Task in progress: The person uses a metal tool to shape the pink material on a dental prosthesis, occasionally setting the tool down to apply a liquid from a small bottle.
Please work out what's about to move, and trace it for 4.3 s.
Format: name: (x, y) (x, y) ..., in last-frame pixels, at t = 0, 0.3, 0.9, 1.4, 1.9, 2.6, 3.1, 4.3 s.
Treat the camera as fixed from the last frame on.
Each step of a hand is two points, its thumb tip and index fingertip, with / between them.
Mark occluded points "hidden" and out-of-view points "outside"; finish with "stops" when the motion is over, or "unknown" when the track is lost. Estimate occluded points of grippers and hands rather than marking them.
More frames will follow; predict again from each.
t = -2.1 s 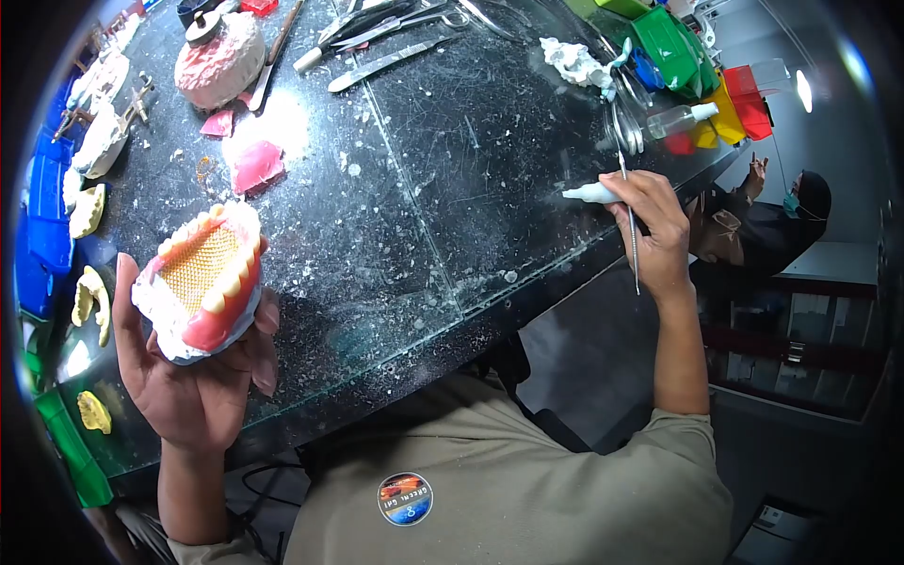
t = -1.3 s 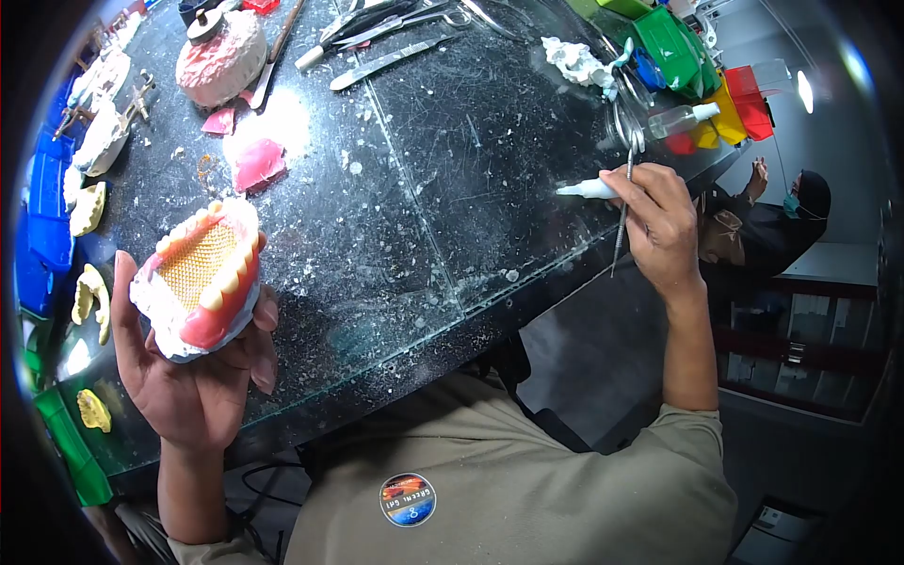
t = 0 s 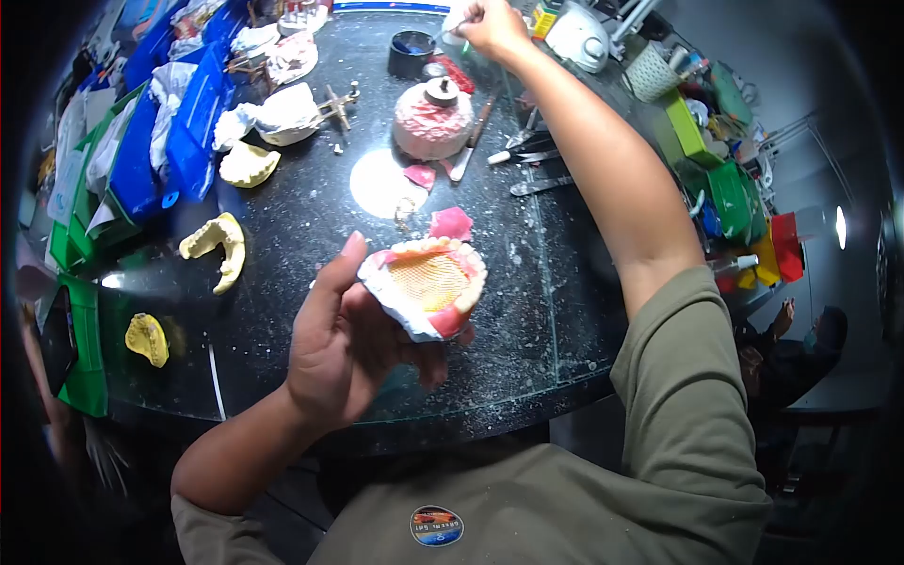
pink denture with gold mesh on plaster cast: (425, 287) (426, 290) (442, 308) (436, 306) (438, 311) (417, 296) (417, 281) (411, 293)
metal wax carving tool: hidden hidden (673, 279) (615, 322) (727, 294) (702, 440) (621, 412) (687, 282)
crumpled white tissue: (664, 215) (664, 215) (664, 215) (664, 215) (664, 215) (700, 380) hidden (673, 232)
left hand: (343, 236)/(447, 260) (343, 240)/(452, 268) (364, 256)/(464, 278) (360, 252)/(454, 270) (371, 260)/(461, 271) (398, 283)/(449, 277) (381, 263)/(446, 262) (344, 246)/(440, 250)
right hand: (459, 17)/(465, 12) (479, 7)/(479, 2) (688, 287)/(678, 266) (615, 327)/(615, 309) (718, 276)/(720, 265) (698, 413)/(688, 407) (619, 399)/(609, 395) (671, 257)/(674, 252)

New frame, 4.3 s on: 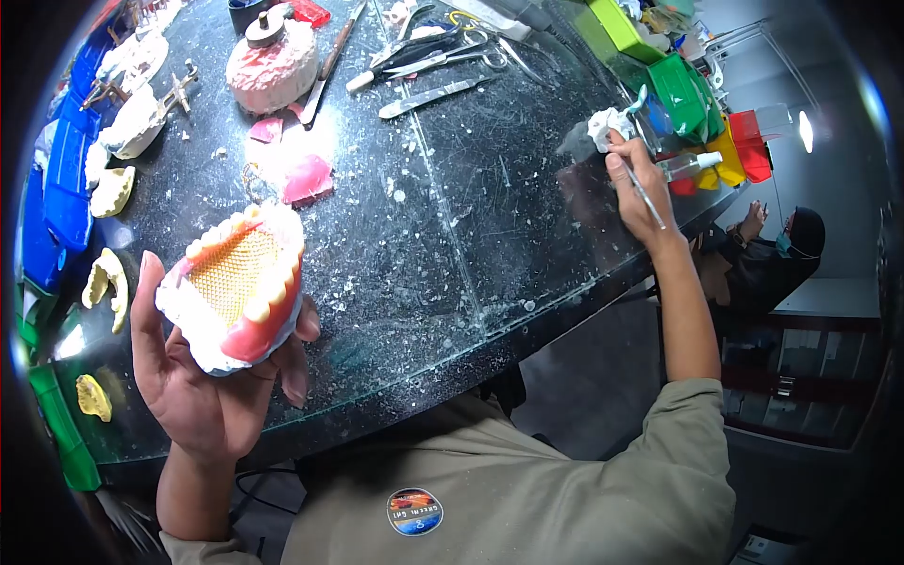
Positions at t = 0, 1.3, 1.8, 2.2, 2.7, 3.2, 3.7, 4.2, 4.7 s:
metal wax carving tool: (638, 186) (645, 121) (662, 110) (741, 94) (691, 100) (703, 95) (720, 137) (762, 251) (719, 253)
crumpled white tissue: (609, 127) (585, 91) (591, 89) (648, 106) (605, 88) stops
left hand: (148, 259)/(261, 220) (141, 258)/(250, 217) (141, 255)/(248, 214) (138, 255)/(245, 213) (137, 259)/(243, 213) (137, 259)/(245, 212) (134, 261)/(249, 215) (138, 268)/(266, 231) (156, 261)/(278, 230)
right hand: (612, 158)/(616, 152) (605, 111)/(596, 106) (652, 83)/(609, 72) (721, 71)/(690, 60) (650, 74)/(658, 69) (708, 79)/(653, 53) (755, 137)/(686, 121) (757, 244)/(715, 177) (733, 262)/(687, 196)

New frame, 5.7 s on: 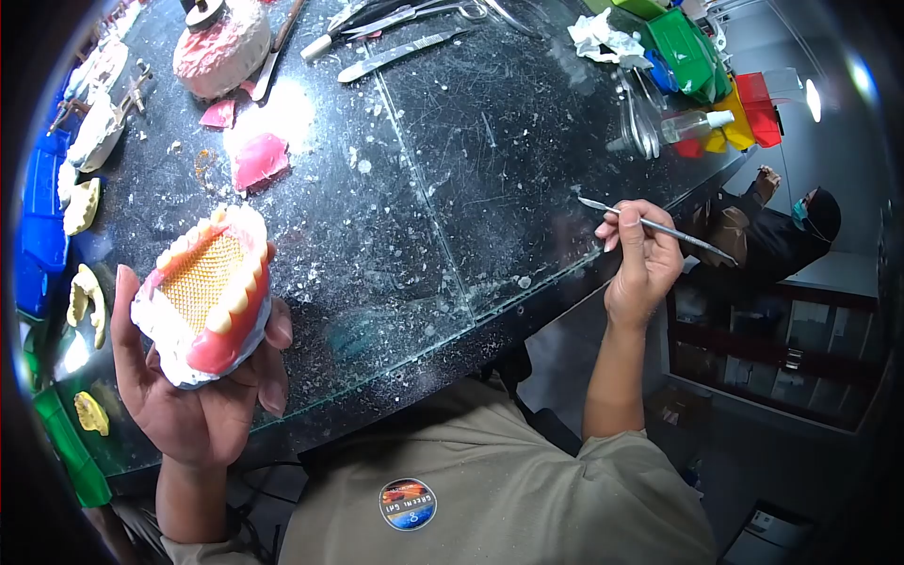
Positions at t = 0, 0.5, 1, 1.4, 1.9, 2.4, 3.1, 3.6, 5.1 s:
pink denture with gold mesh on plaster cast: (205, 294) (206, 294) (233, 299) (215, 300) (235, 297) (236, 299) (233, 298) (240, 293) (225, 298)
metal wax carving tool: (658, 229) (654, 227) (646, 200) (212, 158) (296, 168) (302, 176) (299, 187) (677, 186) (651, 232)
left hand: (126, 280)/(235, 228) (127, 276)/(235, 223) (136, 269)/(248, 232) (120, 281)/(244, 242) (133, 281)/(252, 243) (135, 284)/(252, 240) (132, 286)/(247, 241) (125, 294)/(221, 246) (132, 284)/(222, 222)
right hand: (629, 212)/(626, 205) (624, 212)/(622, 205) (638, 194)/(616, 175) (156, 242)/(239, 154) (232, 235)/(277, 176) (232, 242)/(271, 191) (231, 250)/(262, 199) (654, 173)/(646, 159) (624, 215)/(623, 205)

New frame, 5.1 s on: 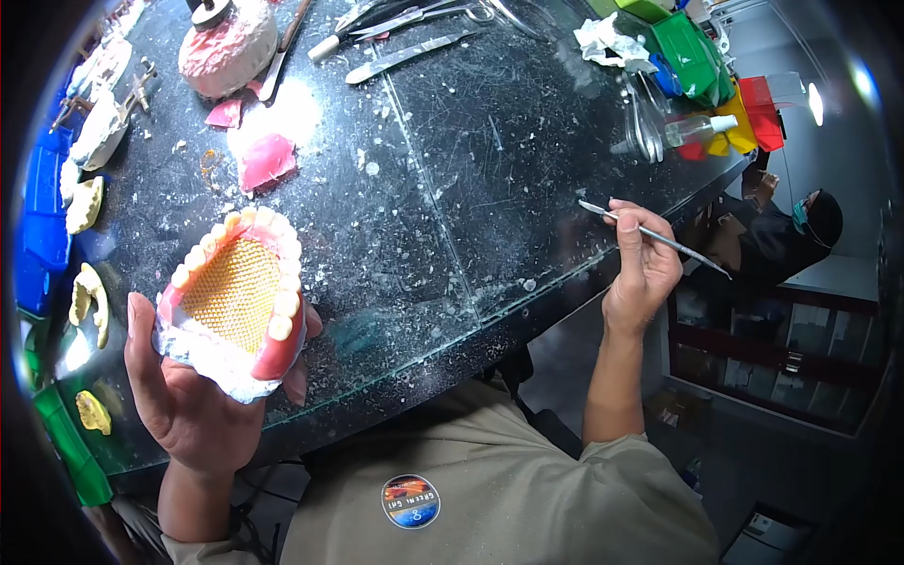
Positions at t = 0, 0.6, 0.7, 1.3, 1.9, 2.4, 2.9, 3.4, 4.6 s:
pink denture with gold mesh on plaster cast: (233, 299) (261, 302) (253, 303) (257, 302) (258, 303) (259, 303) (266, 302) (244, 299) (255, 305)
metal wax carving tool: (655, 236) (438, 159) (390, 152) (369, 188) (375, 189) (377, 195) (662, 213) (656, 247) (358, 179)
left hand: (138, 285)/(231, 223) (143, 289)/(258, 245) (141, 289)/(261, 246) (152, 283)/(267, 248) unknown
right hand: (628, 218)/(628, 209) (379, 189)/(371, 169) (312, 204)/(326, 174) (278, 238)/(294, 210) (282, 236)/(295, 209) (290, 235)/(306, 200) (634, 195)/(630, 183) (626, 224)/(626, 214) (285, 222)/(307, 191)

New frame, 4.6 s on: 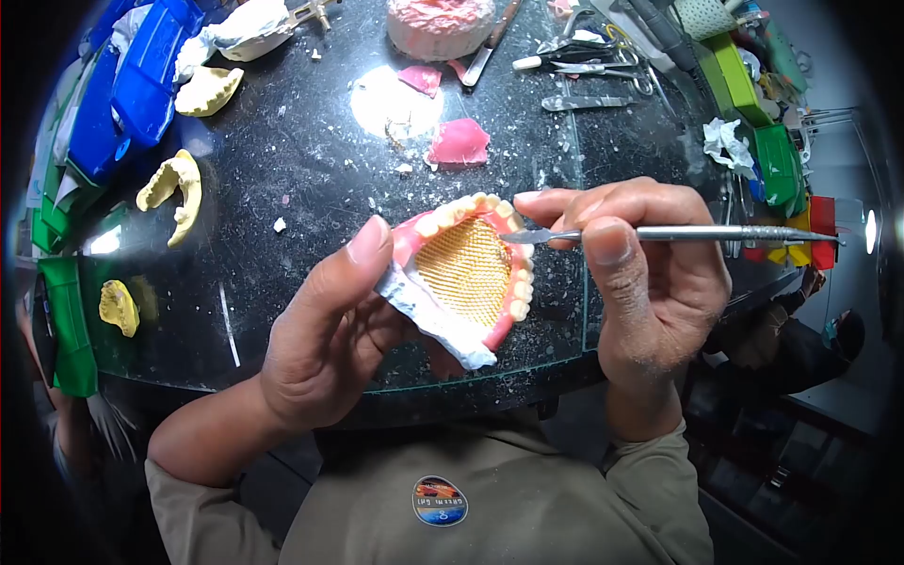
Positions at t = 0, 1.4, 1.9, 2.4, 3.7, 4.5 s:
pink denture with gold mesh on plaster cast: (458, 277) hidden (454, 275) (455, 275) (424, 259) (439, 265)
metal wax carving tool: (674, 233) (662, 235) (660, 232) (660, 234) (723, 330) (731, 319)
right hand: (614, 234)/(597, 210) (581, 240)/(578, 211) (577, 239)/(574, 210) (575, 236)/(575, 212) (708, 308)/(708, 302) (721, 300)/(717, 292)

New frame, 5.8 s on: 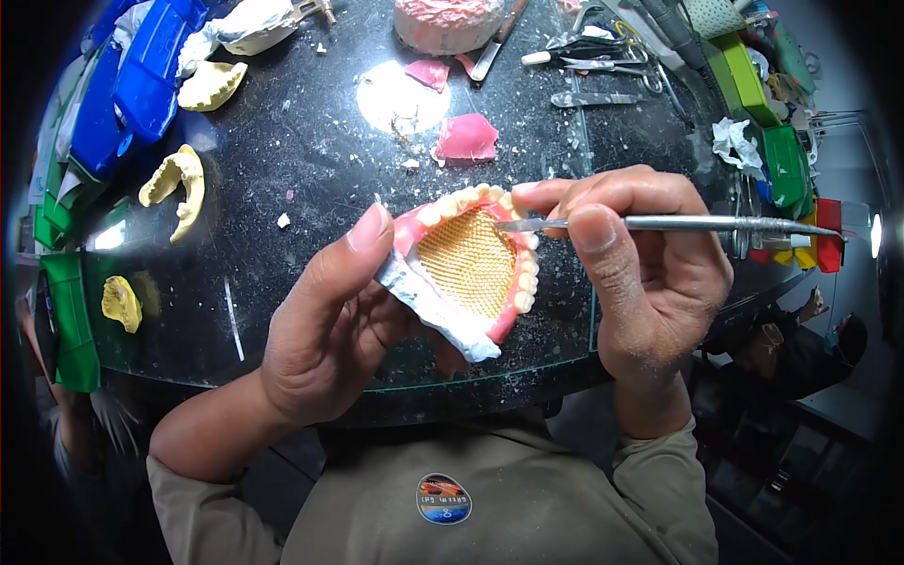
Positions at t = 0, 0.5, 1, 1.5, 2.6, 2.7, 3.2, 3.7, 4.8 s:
pink denture with gold mesh on plaster cast: (460, 268) (460, 269) (451, 258) (429, 234) (429, 236) (429, 239) (434, 243) (440, 239) (434, 234)
metal wax carving tool: (670, 223) (670, 227) (727, 236) (732, 260) stops
left hand: (356, 196)/(470, 217) (358, 199)/(467, 219) (324, 187)/(456, 209) (318, 167)/(443, 185) (313, 160)/(430, 185) (313, 163)/(431, 188) (316, 175)/(430, 194) (332, 197)/(437, 190) (323, 177)/(432, 190)
right hand: (593, 228)/(585, 203) (607, 228)/(593, 203) (756, 248)/(712, 211) (764, 284)/(715, 230) (760, 282)/(715, 227) (760, 280)/(714, 227) (755, 277)/(713, 227) (752, 275)/(711, 226) (743, 288)/(719, 227)

